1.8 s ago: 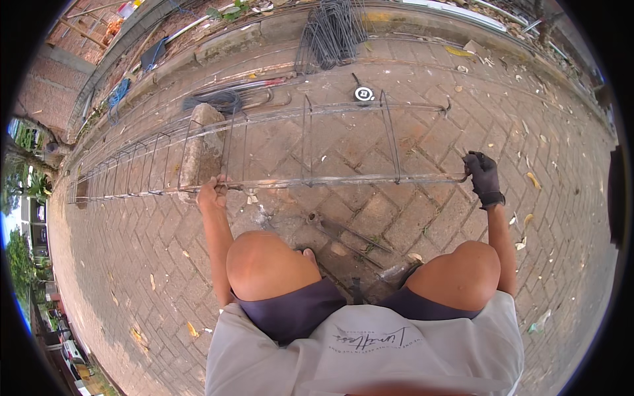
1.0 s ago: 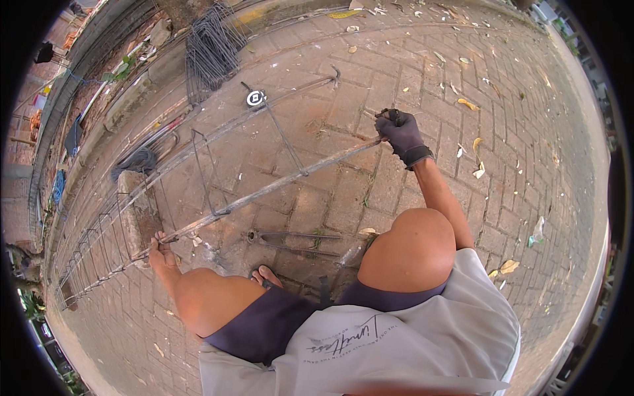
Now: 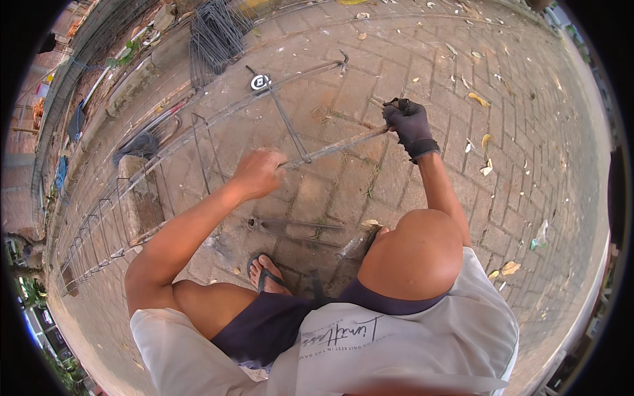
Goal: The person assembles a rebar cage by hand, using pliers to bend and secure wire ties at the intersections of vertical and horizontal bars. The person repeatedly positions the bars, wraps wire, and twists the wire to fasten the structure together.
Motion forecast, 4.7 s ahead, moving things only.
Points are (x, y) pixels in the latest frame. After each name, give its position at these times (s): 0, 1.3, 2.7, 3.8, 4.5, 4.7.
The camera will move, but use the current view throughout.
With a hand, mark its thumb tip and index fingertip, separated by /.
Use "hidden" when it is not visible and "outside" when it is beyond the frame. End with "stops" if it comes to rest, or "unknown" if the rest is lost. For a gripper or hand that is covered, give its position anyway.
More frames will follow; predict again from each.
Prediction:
long rebar cage: (178, 178) (174, 178) (172, 179) (170, 166) (175, 172) (178, 171)
long-handled pincer pliers: (292, 230) (315, 226) (350, 200) (355, 202) (320, 207) (319, 210)
left hand: (283, 170)/(283, 166) (309, 160)/(291, 162) (289, 148)/(295, 130) (304, 162)/(298, 153) (296, 147)/(299, 146) (298, 150)/(301, 154)
right hand: (384, 107)/(383, 110) (344, 246)/(352, 237) (328, 233)/(329, 234) (344, 239)/(348, 240) (316, 244)/(320, 243) (316, 244)/(320, 244)

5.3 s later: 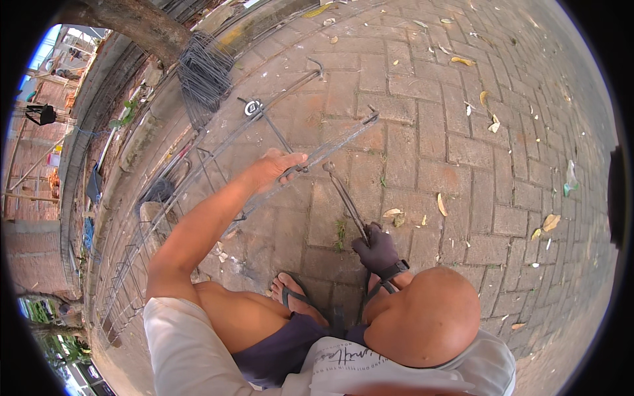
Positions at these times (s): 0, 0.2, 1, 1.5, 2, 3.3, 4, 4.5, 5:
long rebar cage: (188, 196) (186, 194) (194, 191) (190, 208) (190, 211) (190, 208) (187, 215) stops
long-handled pincer pliers: (347, 201) (358, 203) (373, 205) stops
short thin tie wire: hidden hidden hidden hidden hidden hidden hidden (264, 268) (312, 209)
left hand: (305, 155)/(302, 167) (303, 163)/(298, 170) (300, 178)/(297, 167) (301, 187)/(295, 171) (313, 177)/(306, 171) (243, 210)/(244, 207) (232, 292)/(228, 283) (257, 279)/(254, 274) (299, 203)/(292, 205)
right hand: (356, 241)/(364, 236) (371, 238)/(385, 225) (365, 100)/(370, 111) (373, 104)/(377, 119) (373, 105)/(375, 119) (417, 100)/(422, 117) (351, 201)/(364, 203) (307, 261)/(311, 250) (337, 214)/(328, 218)

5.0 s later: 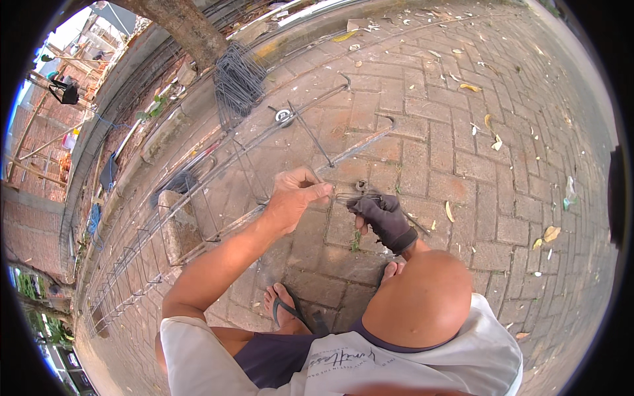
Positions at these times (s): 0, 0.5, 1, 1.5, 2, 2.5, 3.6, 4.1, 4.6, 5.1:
long rebar cage: (208, 208) (208, 208) (208, 208) (208, 208) (217, 195) (223, 188) (215, 190) (214, 188) (217, 189) (209, 189)
short thin tie wire: (340, 196) (373, 194) (367, 190) (374, 198) (390, 200) (388, 211) (365, 180) (325, 164) (315, 166) (316, 158)
left hand: (331, 187)/(324, 190) (363, 181)/(357, 185) (359, 174)/(358, 167) (374, 191)/(372, 183) (314, 173)/(310, 170) (308, 171)/(306, 165) (315, 165)/(312, 172) (318, 166)/(308, 177) (313, 168)/(309, 177) (308, 154)/(309, 151)
right hand: (362, 202)/(352, 208) (391, 202)/(408, 170) (376, 218)/(375, 218) (383, 213)/(375, 214) (393, 207)/(393, 217) (389, 216)/(388, 224) (369, 185)/(370, 187) (329, 171)/(328, 176) (322, 163)/(321, 172) (323, 160)/(320, 168)

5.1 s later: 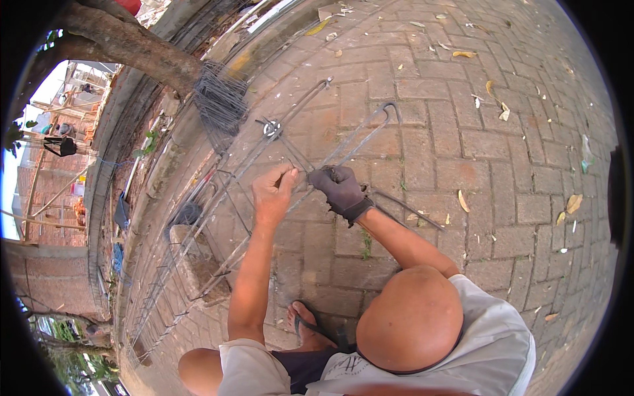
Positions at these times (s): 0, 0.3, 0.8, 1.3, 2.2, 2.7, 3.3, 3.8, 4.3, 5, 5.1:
long rebar cage: (210, 223) (203, 228) (201, 239) (209, 222) (208, 226) (205, 232) (202, 233) (203, 230) (199, 233) (212, 229) (213, 227)
short thin tie wire: (305, 175) (330, 161) (324, 174) (312, 173) (315, 178) (318, 175) (314, 177) (325, 185) stops
left hand: (295, 173)/(296, 170) (326, 163)/(325, 161) (314, 157)/(304, 144) (307, 172)/(309, 167) (313, 165)/(316, 170) (316, 173)/(315, 174) (316, 171)/(314, 170) (315, 173)/(313, 174) (265, 220)/(258, 197) (248, 247)/(249, 249) (247, 246)/(248, 251)
right hand: (313, 176)/(313, 183) (320, 173)/(324, 185) (320, 171)/(325, 184) (312, 173)/(317, 185) (323, 193)/(326, 183) (325, 168)/(325, 180) (323, 189)/(336, 179) (334, 189)/(338, 211) (395, 117)/(386, 96) (368, 110)/(382, 112) (367, 109)/(382, 112)

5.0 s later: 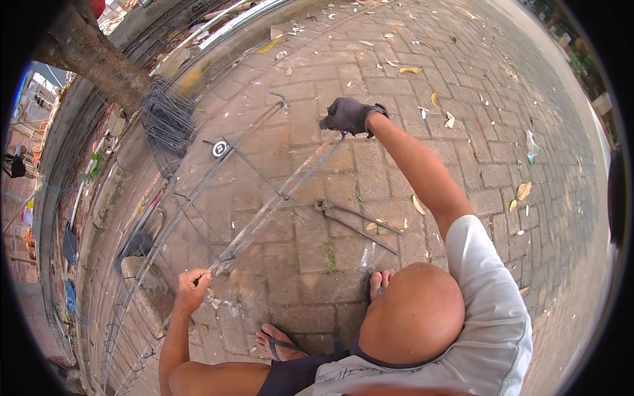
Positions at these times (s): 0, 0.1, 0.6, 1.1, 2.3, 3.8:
long-handled pincer pliers: (357, 224) (357, 224) (357, 224) (354, 221) (335, 203) (338, 179)
short thin tie wire: (290, 201) (290, 201) (290, 201) (290, 201) (290, 201) (285, 188)
left hand: (208, 275)/(209, 278) (208, 274)/(209, 280) (207, 277)/(208, 280) (207, 274)/(207, 279) (212, 267)/(210, 268) (216, 268)/(217, 267)
right hand: (323, 126)/(335, 127) (322, 125)/(335, 128) (351, 125)/(362, 132) (379, 248)/(381, 226) (394, 212)/(367, 193) (397, 176)/(409, 165)

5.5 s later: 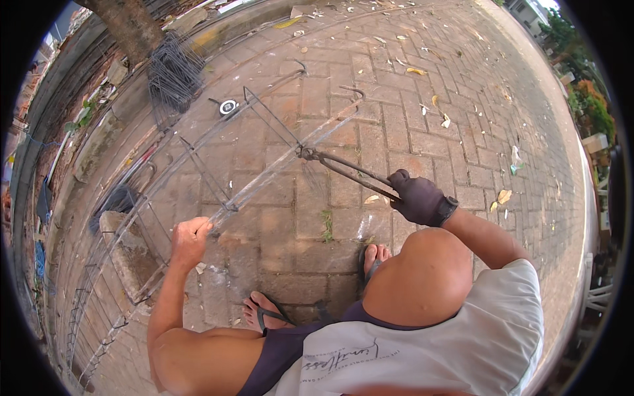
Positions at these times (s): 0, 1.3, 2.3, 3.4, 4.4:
long-handled pincer pliers: (349, 172) (338, 192) (356, 158) (358, 152) (355, 171)
right hand: (391, 207)/(394, 185) (367, 236)/(353, 239) (399, 183)/(401, 147) (403, 158)/(411, 152) (382, 204)/(391, 213)

